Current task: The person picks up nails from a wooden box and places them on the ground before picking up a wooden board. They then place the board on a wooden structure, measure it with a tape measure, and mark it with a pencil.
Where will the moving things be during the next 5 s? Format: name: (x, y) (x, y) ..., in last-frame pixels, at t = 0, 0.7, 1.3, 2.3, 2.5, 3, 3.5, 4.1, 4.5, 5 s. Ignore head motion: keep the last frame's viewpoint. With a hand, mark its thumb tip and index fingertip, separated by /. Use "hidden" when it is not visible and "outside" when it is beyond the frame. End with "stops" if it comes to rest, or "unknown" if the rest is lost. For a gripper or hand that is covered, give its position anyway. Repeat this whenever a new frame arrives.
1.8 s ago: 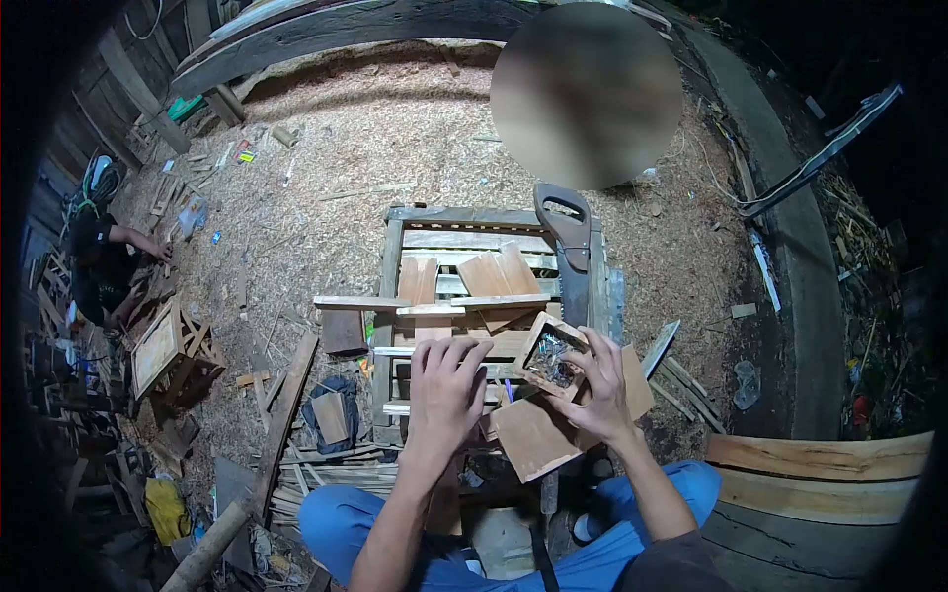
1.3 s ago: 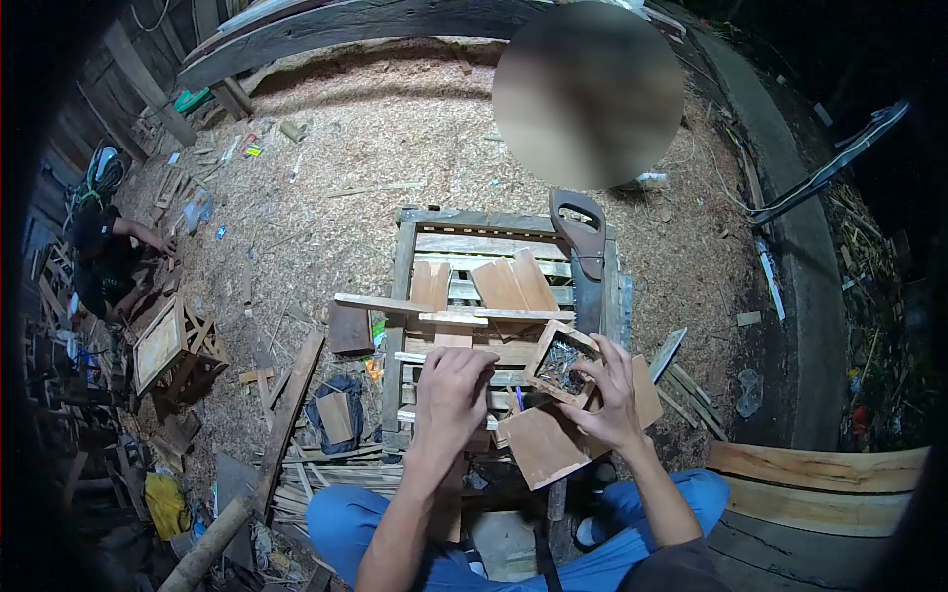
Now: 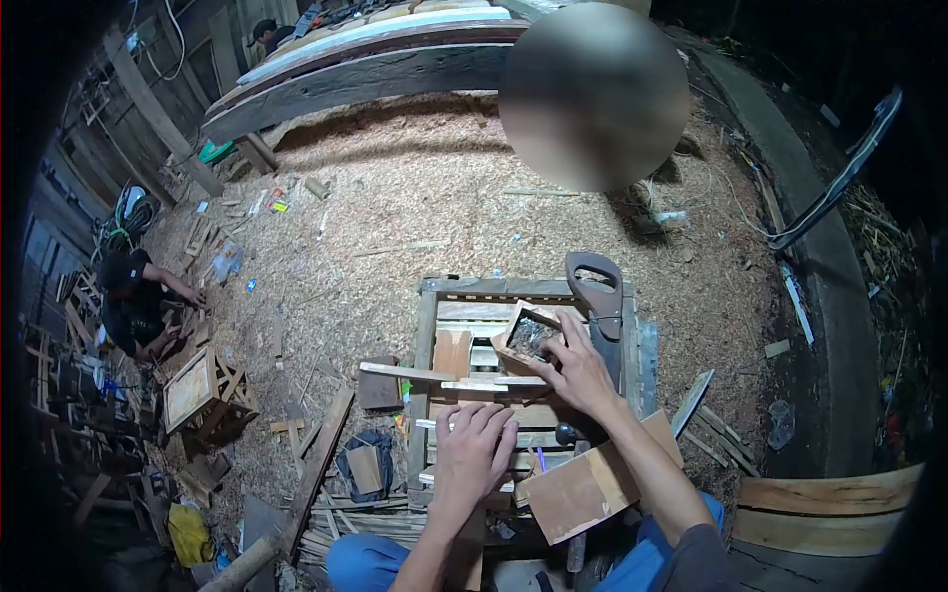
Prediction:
flat wooden board: (600, 482) (600, 482) (600, 482) (596, 488) (603, 484) (607, 496) (618, 490) (621, 485) (616, 483) (608, 480)
left hand: (511, 427)/(508, 411) (512, 428)/(505, 405) (454, 453)/(442, 418) (462, 473)/(450, 439) (513, 495)/(513, 466) (559, 531)/(559, 490) (560, 540)/(572, 489) (550, 516)/(576, 474) (557, 521)/(572, 478) (555, 507)/(565, 471)
right hand: (535, 366)/(547, 348) (559, 422)/(567, 384) (516, 502)/(502, 488) (553, 492)/(549, 461) (569, 518)/(566, 468) (591, 532)/(573, 474) (586, 531)/(575, 478) (582, 526)/(582, 468) (572, 521)/(584, 471) (566, 515)/(585, 468)

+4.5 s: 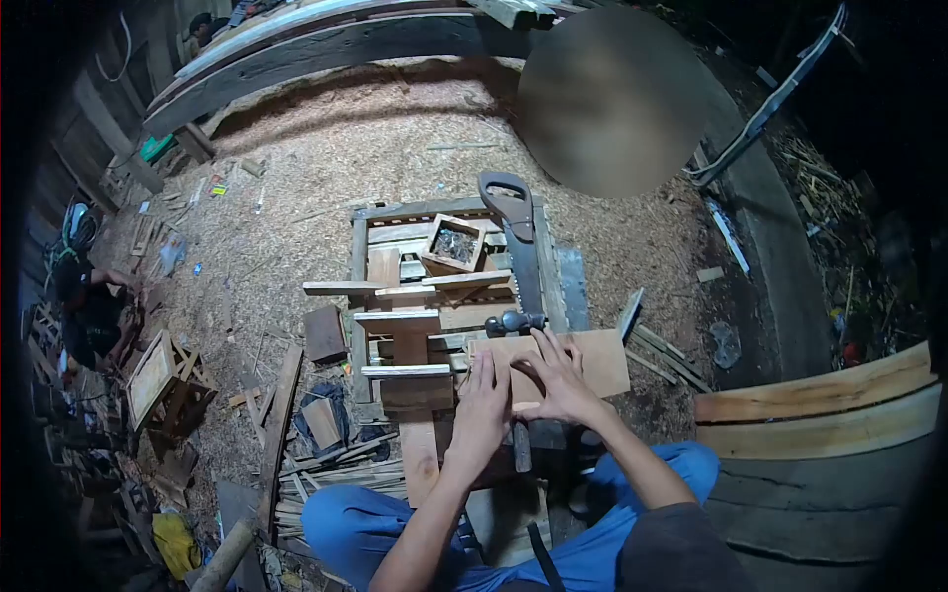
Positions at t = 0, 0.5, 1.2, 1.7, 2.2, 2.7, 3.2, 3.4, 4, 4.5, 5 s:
flat wooden board: (551, 369) (537, 368) (563, 371) (575, 376) (595, 375) (551, 389) (557, 373) (544, 383) (490, 317) (480, 337) (468, 342)
ball-peen hammer: (514, 323) (514, 323) (514, 323) (514, 323) (514, 323) (514, 323) (514, 323) (514, 323) (514, 323) (522, 347) (549, 278)
left hand: (503, 416)/(506, 363) (497, 399)/(499, 361) (499, 386)/(477, 354) (501, 390)/(500, 380) (565, 439)/(548, 398) (510, 376)/(510, 351) (524, 426)/(532, 353) (503, 431)/(526, 356) (455, 388)/(443, 310) (442, 406)/(431, 329) (434, 413)/(410, 348)
right hand: (518, 415)/(518, 360) (511, 411)/(519, 358) (508, 408)/(518, 355) (542, 405)/(528, 344) (547, 390)/(599, 332) (559, 427)/(531, 355) (559, 410)/(551, 334) (548, 419)/(531, 348) (501, 422)/(520, 368) (525, 408)/(535, 355) (562, 363)/(571, 317)

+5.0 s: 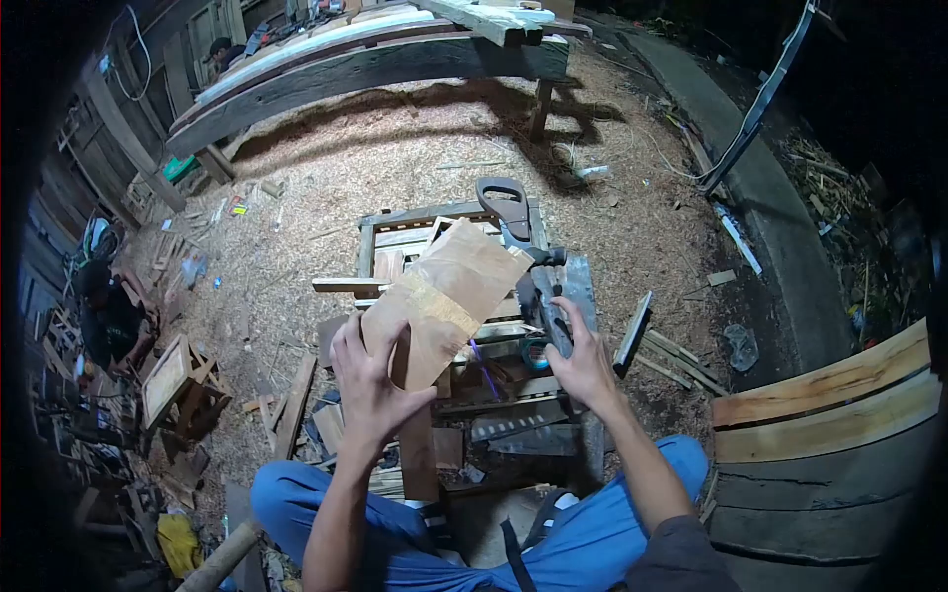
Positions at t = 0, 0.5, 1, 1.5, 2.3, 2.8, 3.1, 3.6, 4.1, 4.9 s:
flat wooden board: (444, 303) (449, 292) (464, 292) (476, 288) (484, 305) (470, 307) (464, 310) (497, 331) (544, 376) (559, 407)
ball-peen hammer: (539, 266) (529, 248) (523, 241) stops
blue and pink tape measure: (536, 354) (536, 354) (536, 354) (537, 351) (527, 362) (519, 346) (515, 358) (587, 325) (619, 322) (591, 346)
left hand: (424, 391)/(399, 322) (438, 375)/(416, 311) (445, 372)/(429, 309) (451, 373)/(437, 310) (459, 383)/(451, 321) (452, 384)/(438, 322) (450, 385)/(435, 322) (465, 405)/(464, 341) (505, 441)/(521, 381) (501, 454)/(538, 401)
right hand: (554, 346)/(559, 299) (549, 322)/(550, 285) (534, 343)/(534, 313) (535, 367)/(529, 333) (524, 373)/(524, 344) (511, 368)/(528, 330) (511, 376)/(523, 341) (608, 319)/(588, 309) (595, 323)/(611, 306) (570, 350)/(583, 331)

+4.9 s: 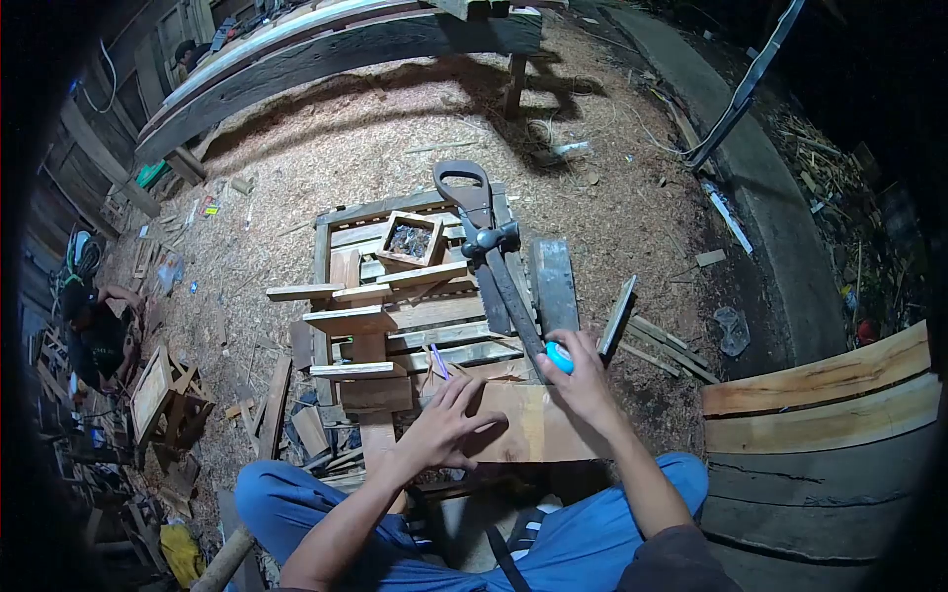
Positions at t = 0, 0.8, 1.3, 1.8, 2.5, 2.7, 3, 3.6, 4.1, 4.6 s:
flat wooden board: (526, 422) (524, 406) (506, 400) (517, 399) stops
blue and pink tape measure: (558, 357) (541, 340) (544, 338) (503, 377) (451, 366) (443, 363) (448, 364) (469, 369) (510, 377) (509, 376)
purple pencil: (438, 361) (438, 361) (438, 361) (438, 361) hidden hidden hidden (393, 403) (419, 398) (410, 399)
left hand: (469, 467)/(504, 414) (477, 454)/(508, 401) (473, 447)/(500, 390) (463, 426)/(486, 376) (448, 428)/(452, 407) (441, 432)/(446, 408) (442, 432)/(445, 412) (449, 434)/(447, 415) (448, 438)/(449, 418) (475, 418)/(462, 376)
right hand: (538, 359)/(553, 335) (532, 344)/(531, 313) (531, 337)/(535, 305) (493, 391)/(499, 361) (458, 383)/(447, 348) (450, 380)/(436, 344) (450, 382)/(438, 349) (472, 385)/(456, 353) (513, 393)/(496, 362) (506, 398)/(497, 362)

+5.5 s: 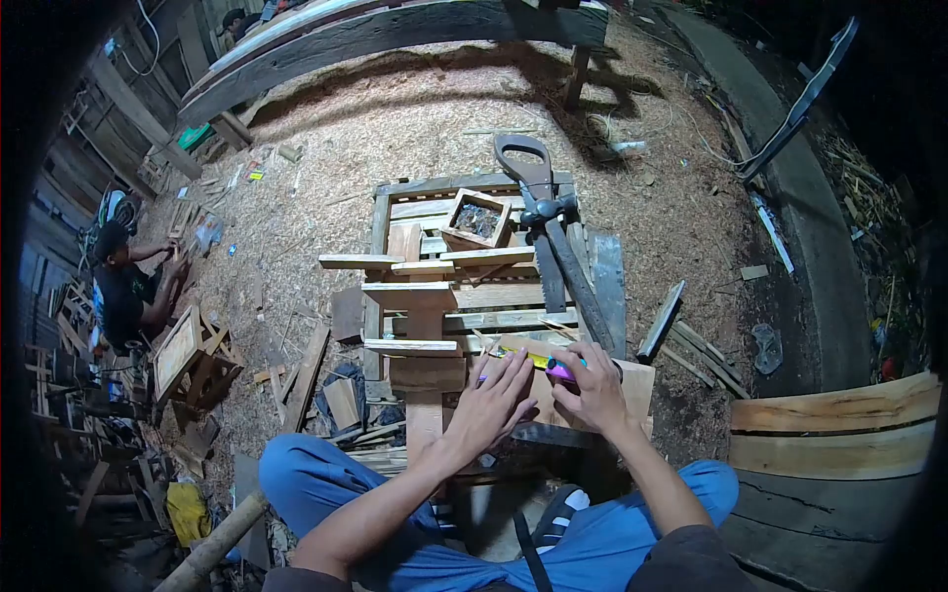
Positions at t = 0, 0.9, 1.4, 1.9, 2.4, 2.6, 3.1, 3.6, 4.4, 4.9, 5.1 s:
blue and pink tape measure: (564, 367) (564, 365) (567, 364) (572, 366) (567, 363) (548, 360) (507, 339) (449, 322) (366, 334) (427, 332) (477, 335)
left hand: (535, 403)/(527, 359) (538, 400)/(535, 362) (537, 401)/(535, 362) (537, 401)/(536, 361) (535, 401)/(534, 361) (529, 398)/(528, 359) (468, 360)/(467, 328) (379, 355)/(346, 314) (361, 363)/(337, 304) (367, 356)/(368, 330) (370, 356)/(372, 332)
right hand: (557, 388)/(556, 352) (552, 388)/(545, 362) (556, 390)/(550, 364) (558, 381)/(558, 366) (557, 378)/(553, 361) (537, 377)/(533, 358) (496, 355)/(498, 326) (453, 346)/(446, 310) (377, 355)/(351, 322) (436, 356)/(409, 330) (481, 362)/(460, 333)

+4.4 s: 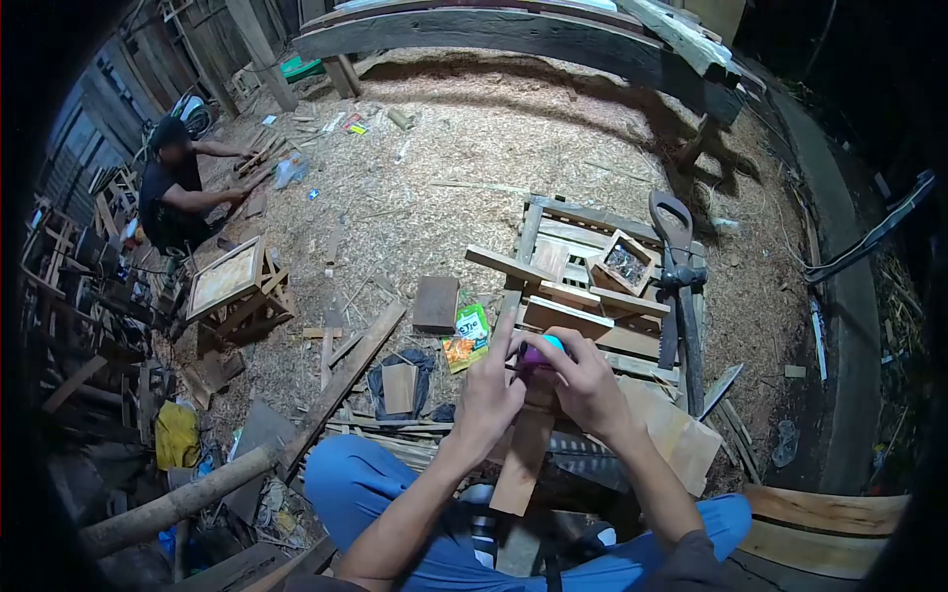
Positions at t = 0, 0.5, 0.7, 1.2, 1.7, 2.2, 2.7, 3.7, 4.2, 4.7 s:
blue and pink tape measure: (541, 351) (598, 365) (634, 379) (637, 384) (642, 390) stops
left hand: (510, 375)/(507, 309) (522, 370)/(532, 345) (525, 371)/(535, 348) (583, 386)/(592, 364) (598, 397)/(613, 377) (593, 393)/(605, 378) (588, 396)/(601, 380) (584, 401)/(594, 385) (582, 403)/(603, 383) (589, 392)/(594, 381)
right hand: (540, 374)/(533, 336) (594, 388)/(586, 360) (625, 402)/(625, 374) (637, 403)/(631, 381) (642, 408)/(635, 387) (638, 413)/(632, 391) (625, 408)/(629, 388) stops

